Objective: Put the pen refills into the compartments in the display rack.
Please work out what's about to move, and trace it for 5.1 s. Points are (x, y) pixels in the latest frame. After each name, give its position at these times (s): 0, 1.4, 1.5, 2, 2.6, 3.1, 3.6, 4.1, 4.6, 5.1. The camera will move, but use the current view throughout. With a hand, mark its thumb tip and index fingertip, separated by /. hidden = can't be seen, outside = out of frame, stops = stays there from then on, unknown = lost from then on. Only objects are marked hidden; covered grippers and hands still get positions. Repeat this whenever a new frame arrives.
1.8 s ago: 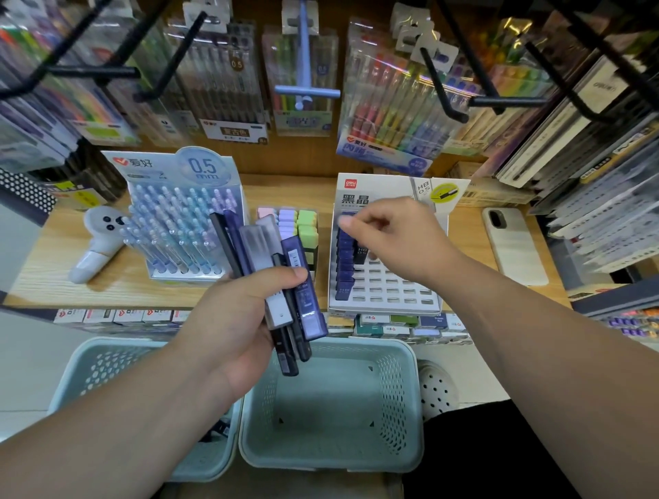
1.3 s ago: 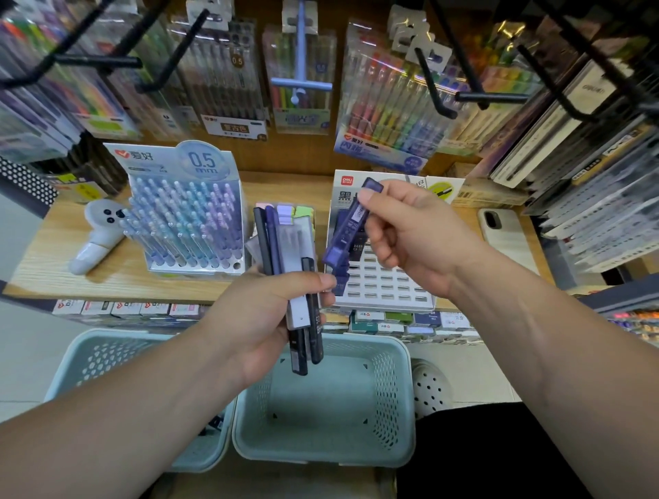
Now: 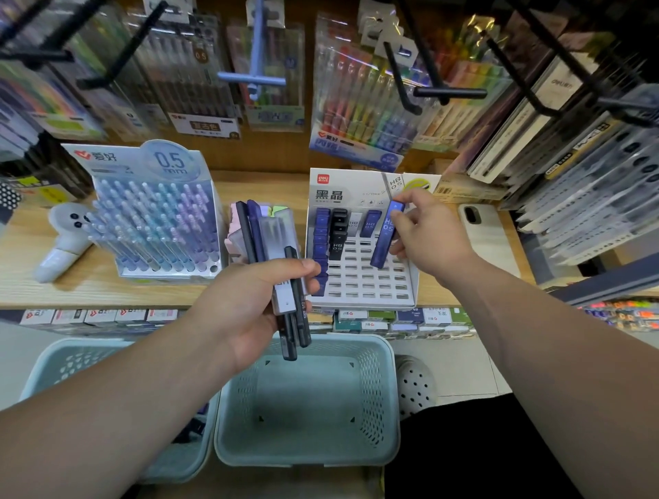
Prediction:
bunch of refill cases: (276, 276) (269, 276) (268, 276) (284, 293) (278, 282) (268, 279) (259, 276) (251, 279) (254, 279) (267, 288)
blue refill case: (386, 235) (370, 234) (368, 234) (366, 234) stops
clear refill case: hidden hidden hidden (311, 254) (343, 294) (377, 246) (364, 220) (355, 230) (354, 230) hidden
black refill case: (299, 303) (294, 301) (294, 301) (300, 325) (294, 312) (287, 306) (278, 301) (272, 304) (275, 304) (292, 311)
left hand: (315, 268)/(318, 268) (308, 268)/(312, 266) (309, 267)/(312, 265) (323, 298)/(334, 280) (313, 285)/(319, 274) (305, 275)/(309, 276) (293, 270)/(299, 271) (286, 271)/(293, 272) (290, 272)/(296, 274) (310, 277)/(316, 270)
right hand: (396, 212)/(393, 205) (384, 221)/(379, 221) (375, 223)/(375, 216) (303, 249)/(317, 264) (356, 319)/(317, 262) (380, 224)/(371, 210) (375, 216)/(368, 199) (368, 212)/(359, 207) (370, 215)/(360, 213) (282, 254)/(293, 262)

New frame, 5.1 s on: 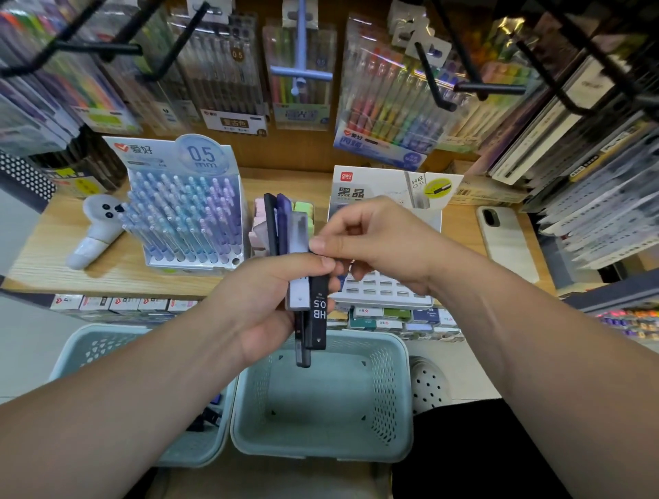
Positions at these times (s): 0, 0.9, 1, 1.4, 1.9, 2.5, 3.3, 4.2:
bunch of refill cases: (295, 278) (305, 289) (308, 292) (303, 281) (294, 277) (279, 281) (269, 287) (281, 291)
black refill case: (318, 300) (349, 267) (353, 271) (355, 275) (352, 312) (376, 250) (357, 247) hidden
clear refill case: (298, 265) (317, 279) (319, 281) (314, 270) (301, 265) (288, 271) (281, 276) (299, 283)
left hand: (337, 268)/(342, 263) (349, 297)/(345, 269) (353, 296)/(347, 269) (348, 287)/(339, 265) (338, 268)/(328, 260) (324, 268)/(318, 260) (315, 274)/(311, 267) (331, 284)/(327, 275)
right hand: (310, 245)/(319, 254) (361, 254)/(364, 229) (365, 249)/(383, 230) (374, 250)/(373, 228) (333, 307)/(322, 270) (376, 231)/(384, 221) (362, 241)/(358, 235) (308, 247)/(312, 242)

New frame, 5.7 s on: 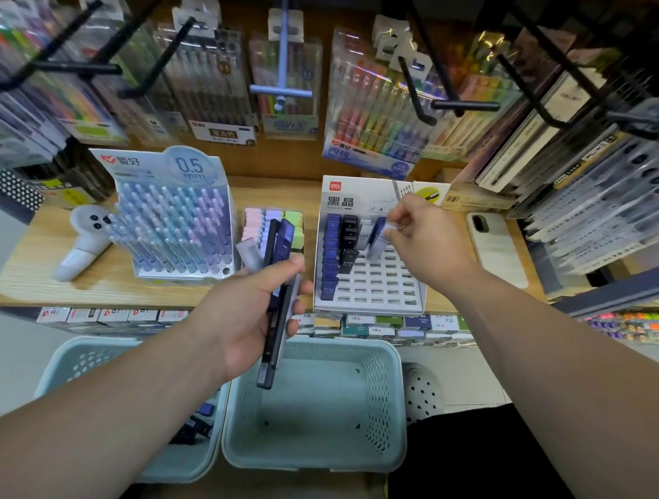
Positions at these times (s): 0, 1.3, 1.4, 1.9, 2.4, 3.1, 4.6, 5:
bunch of refill cases: (276, 296) (284, 314) (282, 315) (274, 316) (280, 310) (288, 313) (270, 306) (254, 301)
clear refill case: (381, 242) hidden hidden (364, 247) (364, 247) hidden hidden hidden
blue refill case: (281, 255) (318, 277) (329, 270) (400, 231) (383, 245) hidden hidden hidden
black refill case: hidden (299, 267) (298, 268) (278, 277) (288, 272) (304, 276) (351, 267) (350, 268)
black refill case: hidden (274, 364) (271, 362) (264, 360) (269, 355) (271, 361) (267, 330) (260, 319)
clear refill case: hidden hidden hidden hidden hidden hidden (255, 263) (232, 262)
left hand: (308, 256)/(308, 266) (314, 258)/(331, 287) (314, 260)/(326, 285) (293, 258)/(312, 286) (299, 254)/(323, 281) (315, 267)/(338, 288) (296, 266)/(304, 273) (269, 252)/(280, 266)
right hand: (389, 228)/(392, 222) (332, 241)/(336, 245) (353, 237)/(349, 232) (412, 215)/(410, 210) (395, 233)/(389, 227) (335, 216)/(342, 233) (358, 258)/(358, 249) (353, 256)/(353, 251)

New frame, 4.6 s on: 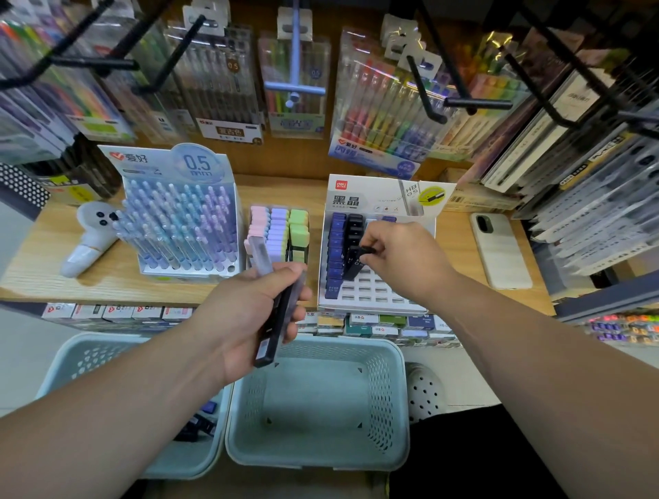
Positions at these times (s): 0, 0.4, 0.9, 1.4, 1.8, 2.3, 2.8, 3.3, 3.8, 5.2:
bunch of refill cases: (276, 303) (261, 298) (257, 295) (240, 289) (234, 284) (263, 294) (275, 301) (266, 302) (278, 287) hidden
black refill case: (273, 327) (266, 316) (267, 316) (266, 302) (286, 285) (365, 245) (358, 275) (352, 279) hidden (352, 278)
clear refill case: hidden hidden hidden hidden hidden (271, 310) (284, 308) (274, 308) (304, 295) (400, 240)
clear refill case: (262, 260) (239, 259) (230, 254) (206, 250) (211, 253) (245, 258) (262, 274) (247, 273) (269, 270) (283, 275)
left hand: (303, 264)/(310, 271) (276, 250)/(286, 264) (285, 254)/(273, 252) (255, 239)/(231, 256) (264, 249)/(248, 250) (274, 289)/(280, 270) (298, 288)/(301, 265) (297, 283)/(296, 280) (304, 301)/(315, 279) (288, 261)/(310, 262)
right hand: (363, 256)/(363, 248) (358, 255)/(358, 249) (275, 281)/(298, 265) (281, 323)/(297, 292) (301, 323)/(299, 280) (376, 239)/(380, 221) (366, 268)/(360, 258) (359, 275)/(354, 272) (330, 241)/(328, 256) (402, 228)/(405, 205)

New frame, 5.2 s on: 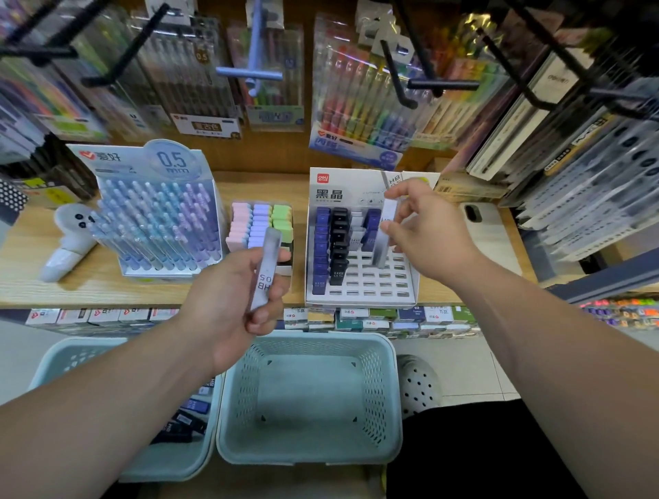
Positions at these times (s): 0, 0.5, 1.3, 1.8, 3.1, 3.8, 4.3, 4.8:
clear refill case: (384, 233) (360, 240) hidden hidden hidden hidden hidden hidden
clear refill case: (265, 272) (266, 273) (304, 280) (332, 274) (357, 248) (358, 251) hidden hidden
left hand: (268, 257)/(292, 258) (267, 262)/(287, 263) (299, 288)/(307, 269) (320, 265)/(309, 258) (320, 311)/(318, 240) (320, 312)/(317, 241) (182, 350)/(182, 324) (124, 408)/(112, 375)
right hand: (386, 220)/(388, 196) (365, 229)/(367, 222) (322, 228)/(322, 236) (331, 290)/(329, 269) (360, 240)/(361, 236) (364, 243)/(359, 236) (316, 320)/(328, 320) (210, 385)/(239, 360)

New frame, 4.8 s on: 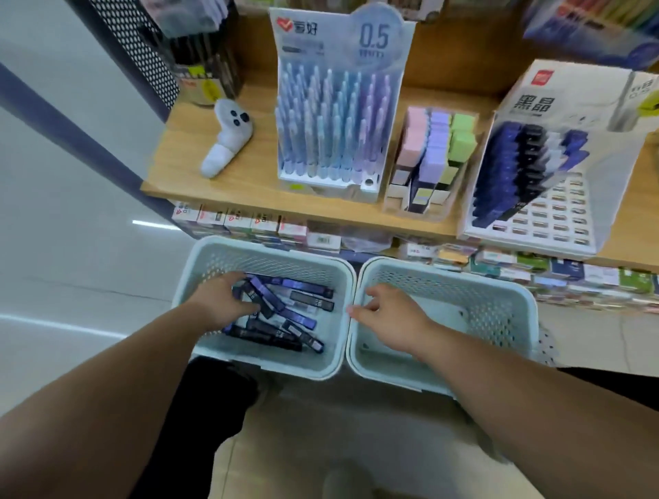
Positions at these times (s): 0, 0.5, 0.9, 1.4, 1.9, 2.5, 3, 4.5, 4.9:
handful of dark refill cases: (270, 309) (275, 315) (288, 315) (300, 312) (301, 311) (301, 305) (309, 304) (301, 295) (301, 305)
left hand: (259, 309)/(243, 279) (273, 301)/(249, 302) (289, 279)/(259, 300) (301, 282)/(288, 300) (300, 285)/(291, 301) (306, 293)/(300, 303) (305, 288)/(289, 298) (305, 284)/(306, 283) (309, 289)/(315, 284)
right hand: (347, 302)/(365, 286) (345, 304)/(365, 284) (345, 303)/(366, 282) (345, 303)/(365, 282) (346, 303)/(365, 282) (346, 303)/(365, 281) (346, 302)/(365, 281) (346, 303)/(365, 284) (328, 263)/(330, 257)

